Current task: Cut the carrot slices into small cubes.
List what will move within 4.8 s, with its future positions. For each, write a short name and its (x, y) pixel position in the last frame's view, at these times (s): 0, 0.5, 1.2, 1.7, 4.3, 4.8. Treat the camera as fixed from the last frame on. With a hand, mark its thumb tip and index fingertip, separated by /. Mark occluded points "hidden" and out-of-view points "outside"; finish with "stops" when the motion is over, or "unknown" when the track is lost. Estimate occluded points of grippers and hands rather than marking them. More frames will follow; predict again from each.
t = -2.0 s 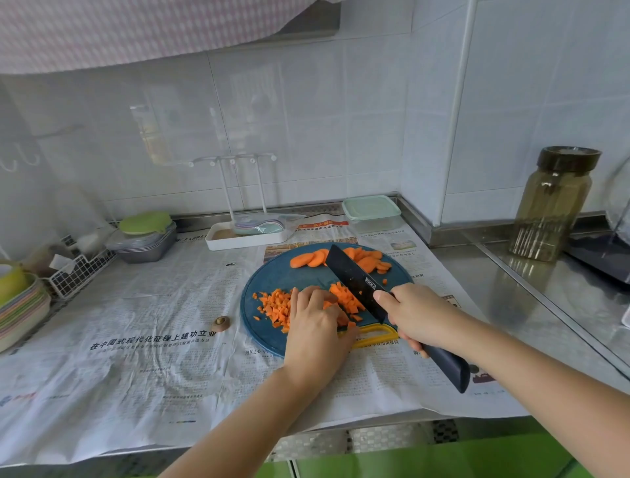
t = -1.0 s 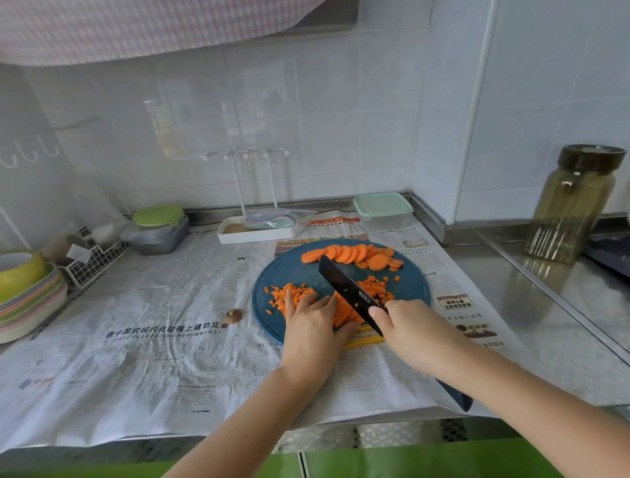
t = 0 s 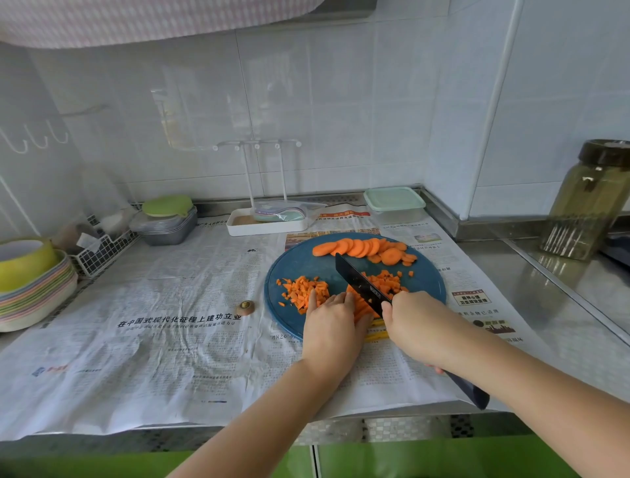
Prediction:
black kitchen knife: (394, 317) (392, 318) (371, 307) (388, 306) hidden hidden
left hand: (368, 318)/(351, 307) (364, 321)/(349, 309) (366, 314)/(367, 327) (368, 309)/(356, 306) (359, 311)/(346, 305) (357, 320)/(346, 306)
right hand: (387, 290)/(396, 313) (385, 298)/(403, 327) (381, 323)/(378, 317) (380, 294)/(392, 320) unknown

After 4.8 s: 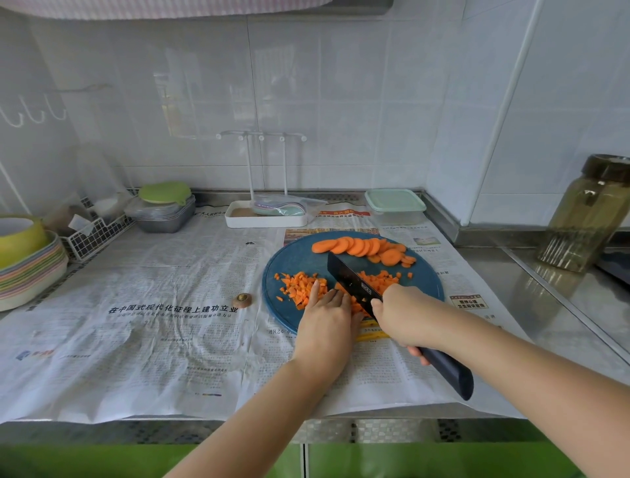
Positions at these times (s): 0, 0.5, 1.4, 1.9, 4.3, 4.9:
black kitchen knife: hidden (383, 316) (380, 309) (388, 303) (385, 322) (375, 314)

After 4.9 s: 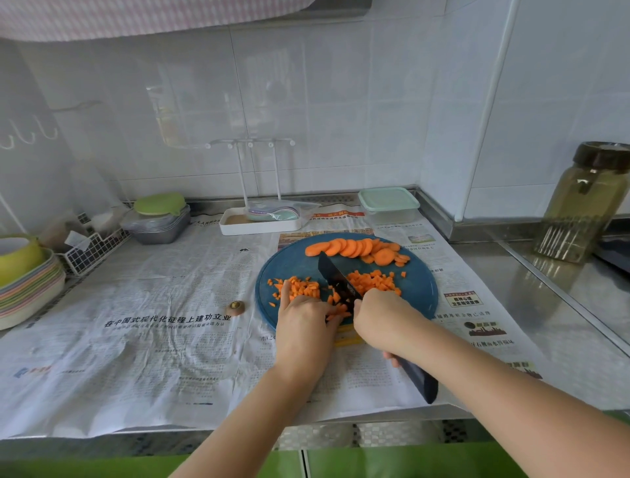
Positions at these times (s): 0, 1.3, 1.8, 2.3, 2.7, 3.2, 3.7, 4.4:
black kitchen knife: (366, 316) (384, 321) (374, 322) (364, 323) (366, 315) (374, 305) (373, 315) (372, 319)
left hand: (340, 314)/(341, 311) (336, 304)/(336, 299) (335, 299)/(342, 300) (333, 304)/(338, 302) (329, 306)/(341, 300) (332, 307)/(338, 301) stops
right hand: (364, 314)/(376, 337) (372, 299)/(391, 328) unknown

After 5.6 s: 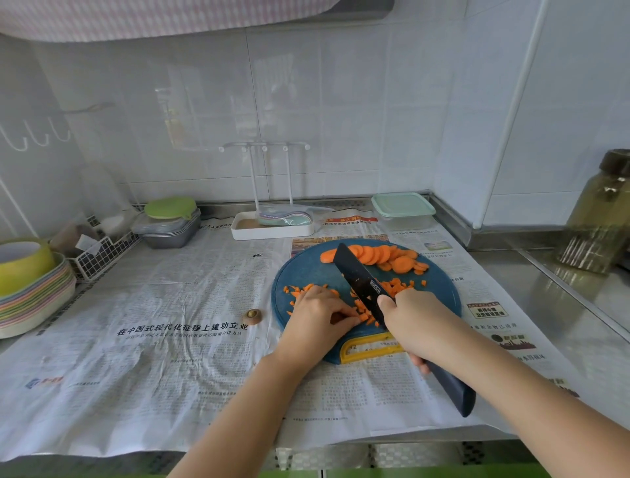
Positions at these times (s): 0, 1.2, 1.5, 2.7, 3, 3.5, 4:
black kitchen knife: (392, 315) (387, 327) (394, 307) (507, 288) (504, 287) (479, 261) (448, 254)
pile of diced carrot: (394, 289) (394, 289) (394, 289) (385, 291) (372, 291) (378, 286) (378, 286)
stack of round carrot slices: (345, 253) (345, 253) (345, 253) (345, 253) (345, 253) (354, 255) (357, 257)
left hand: (359, 317)/(356, 315) (350, 319)/(349, 320) (364, 293)/(364, 267) (449, 291)/(450, 271) (416, 288)/(416, 274) (369, 247)/(360, 258) (391, 257)/(352, 240)
right hand: (381, 293)/(400, 326) (380, 310)/(392, 343) (379, 291)/(390, 318) (497, 283)/(501, 299) (496, 282)/(501, 300) (471, 255)/(482, 275) (444, 248)/(448, 259)

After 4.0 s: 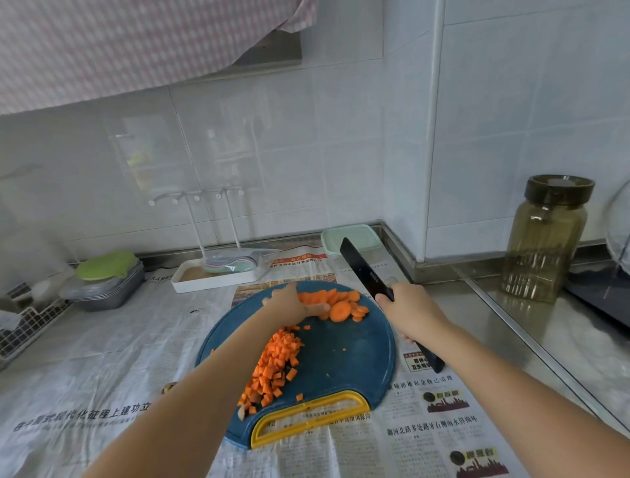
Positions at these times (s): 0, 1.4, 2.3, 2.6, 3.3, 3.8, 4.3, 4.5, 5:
black kitchen knife: (385, 297) (384, 305) (383, 305) (385, 304) (389, 305) (427, 319) (441, 358) (443, 358) (432, 359)
stack of round carrot slices: (306, 300) (313, 297) (360, 342) (300, 319) (352, 348) (354, 353) (357, 354) (355, 352) (353, 344)
left hand: (329, 303)/(295, 285) (324, 312)/(322, 284) (381, 337)/(378, 344) (328, 323)/(308, 338) (382, 369)/(365, 339) (369, 341)/(354, 323) (365, 361)/(345, 352) (362, 358)/(347, 328) (352, 336)/(357, 316)
right hand: (379, 291)/(386, 302) (378, 298)/(387, 312) (380, 298)/(387, 309) (383, 299)/(393, 318) (389, 302)/(392, 318) (417, 318)/(426, 334) (432, 359)/(450, 375) (432, 358)/(445, 370) (422, 358)/(430, 368)

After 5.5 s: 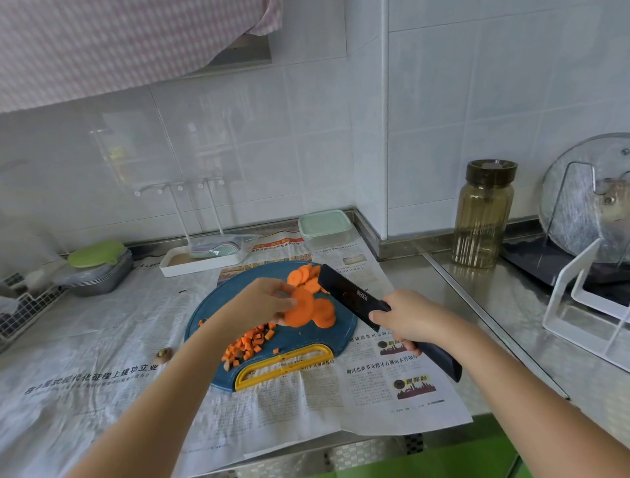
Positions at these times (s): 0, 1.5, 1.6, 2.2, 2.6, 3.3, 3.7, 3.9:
black kitchen knife: (380, 314) (371, 308) (373, 308) (373, 311) (368, 311) stops
stack of round carrot slices: (300, 309) (307, 332) (304, 337) (304, 337) (305, 331) (305, 334) (314, 323) (309, 325)
left hand: (296, 303)/(300, 295) (324, 342)/(306, 313) (325, 323)/(305, 301) (323, 304)/(311, 288) (315, 342)/(303, 320) (327, 303)/(313, 293) (329, 336)/(327, 303) (323, 333)/(321, 311)
right hand: (372, 313)/(381, 325) (363, 304)/(367, 310) (364, 305)/(365, 308) (365, 306)/(368, 310) (360, 306)/(364, 311) (361, 307)/(366, 314) (357, 308)/(362, 310) (358, 306)/(362, 307)

